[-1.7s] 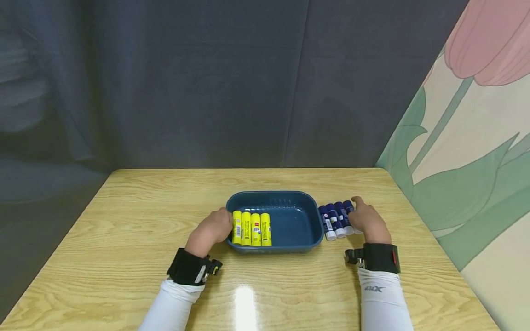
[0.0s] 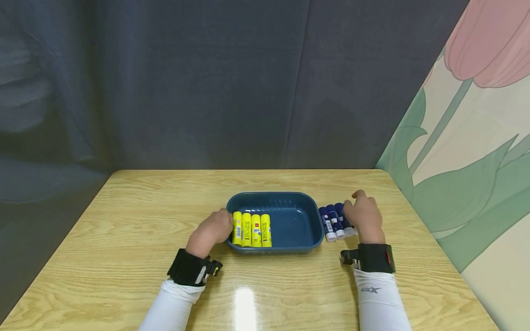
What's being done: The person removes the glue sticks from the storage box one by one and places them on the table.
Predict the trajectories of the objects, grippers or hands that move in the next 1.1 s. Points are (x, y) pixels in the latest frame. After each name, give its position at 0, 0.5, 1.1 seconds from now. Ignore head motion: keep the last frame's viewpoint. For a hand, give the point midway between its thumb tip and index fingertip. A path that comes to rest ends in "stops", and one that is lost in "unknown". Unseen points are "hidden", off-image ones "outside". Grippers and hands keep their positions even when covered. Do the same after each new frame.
right hand: (357, 199) (318, 198) unknown

